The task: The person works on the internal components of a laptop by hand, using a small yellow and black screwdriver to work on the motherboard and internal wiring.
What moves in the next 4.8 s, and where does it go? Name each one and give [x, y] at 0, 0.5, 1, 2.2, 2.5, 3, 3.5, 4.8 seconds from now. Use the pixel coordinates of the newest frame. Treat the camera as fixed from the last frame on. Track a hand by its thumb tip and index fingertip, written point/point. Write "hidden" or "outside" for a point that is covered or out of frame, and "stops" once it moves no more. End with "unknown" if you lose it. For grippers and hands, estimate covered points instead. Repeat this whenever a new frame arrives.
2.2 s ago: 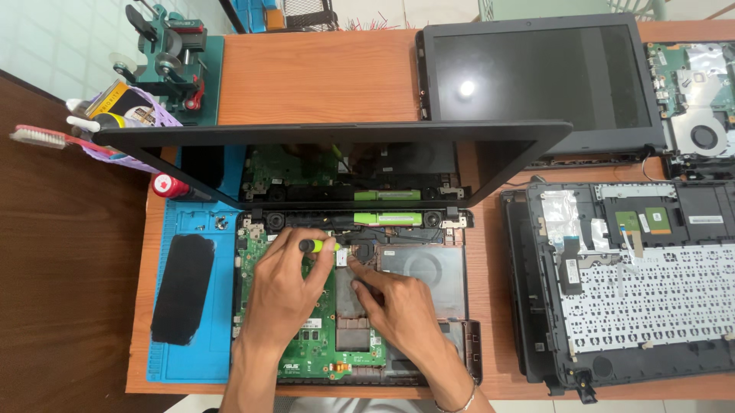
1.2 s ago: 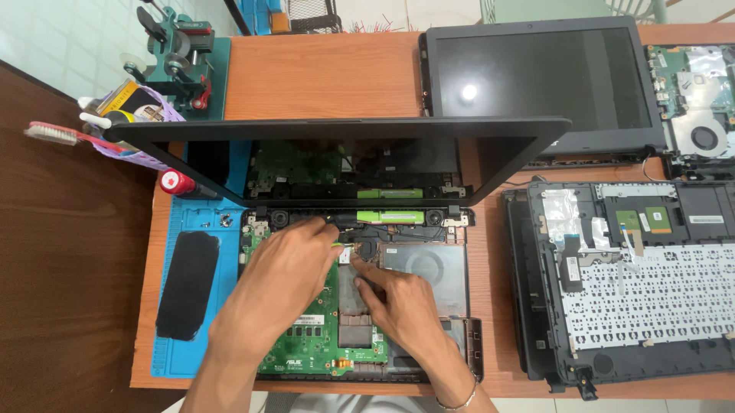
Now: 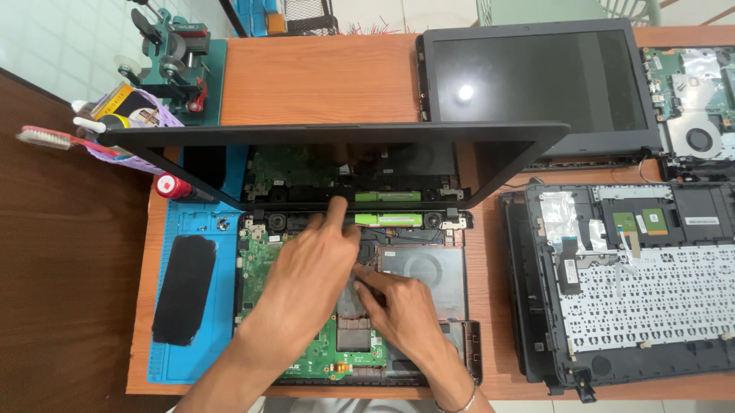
yellow-green and black screwdriver: hidden hidden hidden hidden hidden [263, 272] [168, 284] [167, 271]
left hand: [324, 262]/[335, 243] [328, 258]/[331, 240] [321, 264]/[329, 248] [318, 261]/[331, 237] [307, 261]/[321, 236] [264, 281]/[257, 274] [164, 294]/[165, 279] [160, 282]/[166, 269]
right hand: [360, 287]/[356, 268] [361, 289]/[358, 270] [362, 287]/[359, 269] [362, 283]/[357, 265] [362, 282]/[357, 265] [337, 284]/[333, 262] [238, 285]/[235, 242] [219, 276]/[209, 227]

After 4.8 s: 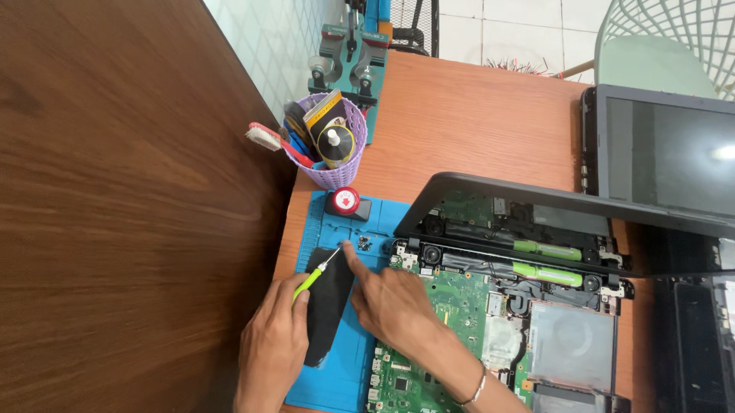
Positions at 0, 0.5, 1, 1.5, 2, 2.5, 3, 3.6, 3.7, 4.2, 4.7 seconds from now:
yellow-green and black screwdriver: [308, 281] [303, 282] [305, 281] [311, 277] [308, 284] [317, 293] [363, 300] [369, 305] [368, 304] [376, 297] [328, 292]
left hand: [303, 293]/[303, 277] [297, 296]/[298, 278] [299, 293]/[300, 277] [305, 292]/[305, 275] [301, 298]/[301, 279] [311, 306]/[308, 291] [357, 316]/[362, 307] [362, 315]/[375, 307] [361, 315]/[375, 307] [366, 311]/[381, 313] [327, 311]/[320, 296]
right hand: [360, 296]/[353, 241] [360, 302]/[356, 248] [363, 311]/[358, 262] [364, 304]/[364, 256] [356, 301]/[355, 246] [367, 323]/[366, 282] [562, 339]/[581, 318] [584, 349]/[638, 314] [583, 350]/[639, 314] [583, 354]/[630, 318] [488, 329]/[499, 297]

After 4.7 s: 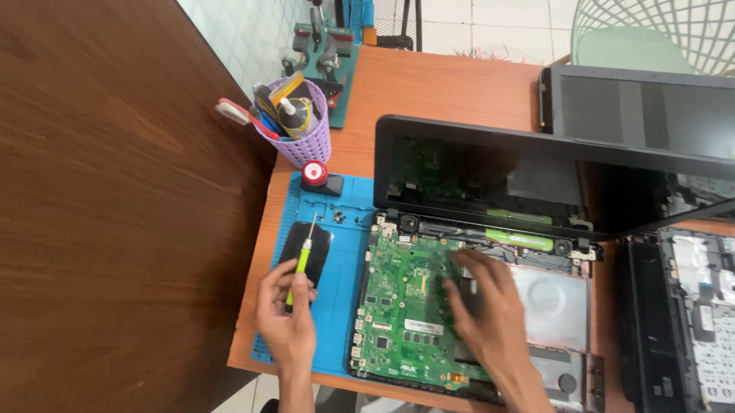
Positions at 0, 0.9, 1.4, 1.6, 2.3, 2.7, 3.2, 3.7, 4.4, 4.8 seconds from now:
yellow-green and black screwdriver: [302, 260] [295, 220] [296, 226] [292, 236] [317, 254] [383, 277] [451, 280] [465, 274] [471, 259] [474, 253]
tiny screw: hidden hidden hidden hidden [377, 259] [433, 286] [482, 293] [489, 283] hidden hidden
left hand: [301, 277]/[296, 265] [290, 215]/[288, 213] [285, 220]/[289, 220] [270, 228]/[282, 230] [295, 245]/[308, 248] [373, 265]/[374, 266] [453, 271]/[446, 270] [470, 269]/[459, 267] [482, 256]/[470, 252] [485, 251]/[474, 248]
right hand: [449, 286]/[458, 257] [355, 247]/[355, 230] [355, 246]/[354, 226] [352, 247]/[354, 225] [380, 266]/[384, 256] [435, 294]/[440, 285] [484, 304]/[489, 293] [493, 301]/[501, 276] [494, 301]/[493, 278] [497, 308]/[493, 278]

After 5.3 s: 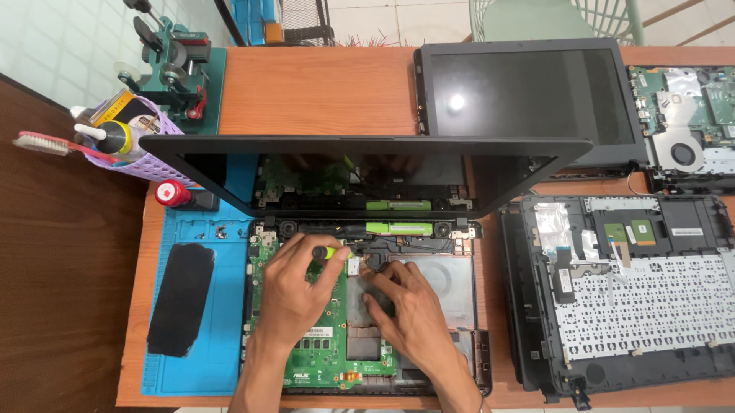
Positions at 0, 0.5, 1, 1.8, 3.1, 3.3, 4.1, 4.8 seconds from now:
yellow-green and black screwdriver: [331, 252] [352, 256] [350, 250] hidden hidden hidden hidden hidden
left hand: [344, 252]/[334, 248] [362, 259]/[349, 255] [363, 252]/[348, 248] [356, 260]/[350, 250] [340, 268]/[347, 249] [353, 275]/[366, 254] [337, 277]/[361, 243] [335, 265]/[344, 244]
right hand: [369, 301]/[364, 273] [371, 300]/[365, 269] [371, 301]/[364, 273] [371, 300]/[365, 277] [375, 300]/[370, 288] [375, 299]/[371, 290] [376, 297]/[367, 273] [376, 296]/[366, 274]

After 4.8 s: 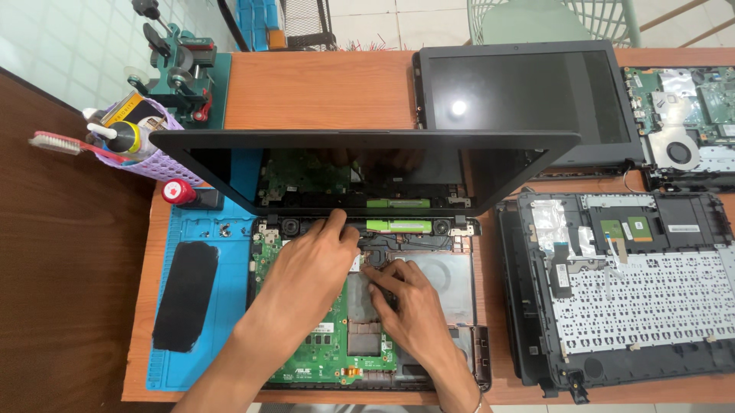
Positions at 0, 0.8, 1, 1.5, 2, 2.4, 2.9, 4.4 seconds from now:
left hand: [333, 259]/[342, 239] [351, 258]/[359, 238] [333, 260]/[344, 240] [341, 266]/[356, 239] [353, 261]/[364, 236] [350, 262]/[358, 236] [333, 259]/[345, 238] [336, 258]/[343, 240]
right hand: [374, 291]/[365, 270] [375, 293]/[369, 276] [375, 291]/[370, 277] [374, 292]/[371, 282] [374, 294]/[370, 282] [373, 292]/[369, 284] [374, 291]/[369, 279] [374, 292]/[368, 277]

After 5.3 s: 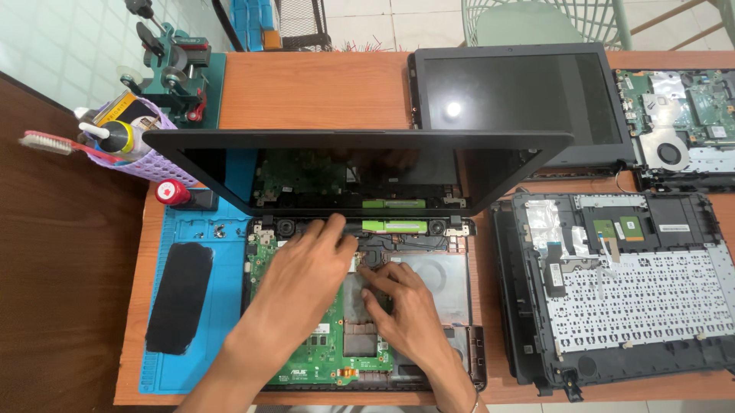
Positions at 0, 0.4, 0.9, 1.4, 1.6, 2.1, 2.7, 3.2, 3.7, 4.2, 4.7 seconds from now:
yellow-green and black screwdriver: hidden hidden [258, 286] [171, 292] [178, 281] [186, 272] [177, 275] stops
left hand: [324, 274]/[341, 246] [317, 269]/[330, 248] [262, 293]/[253, 285] [166, 299]/[167, 285] [173, 290]/[174, 277] [181, 282]/[182, 268] [169, 284]/[169, 272] [171, 280]/[168, 271] stops
right hand: [366, 295]/[360, 270] [367, 292]/[361, 271] [344, 296]/[340, 269] [240, 298]/[238, 259] [216, 293]/[225, 248] [220, 277]/[230, 238] [232, 271]/[231, 238] [224, 272]/[220, 238] [224, 267]/[225, 236] [224, 271]/[218, 240] [229, 272]/[223, 240]

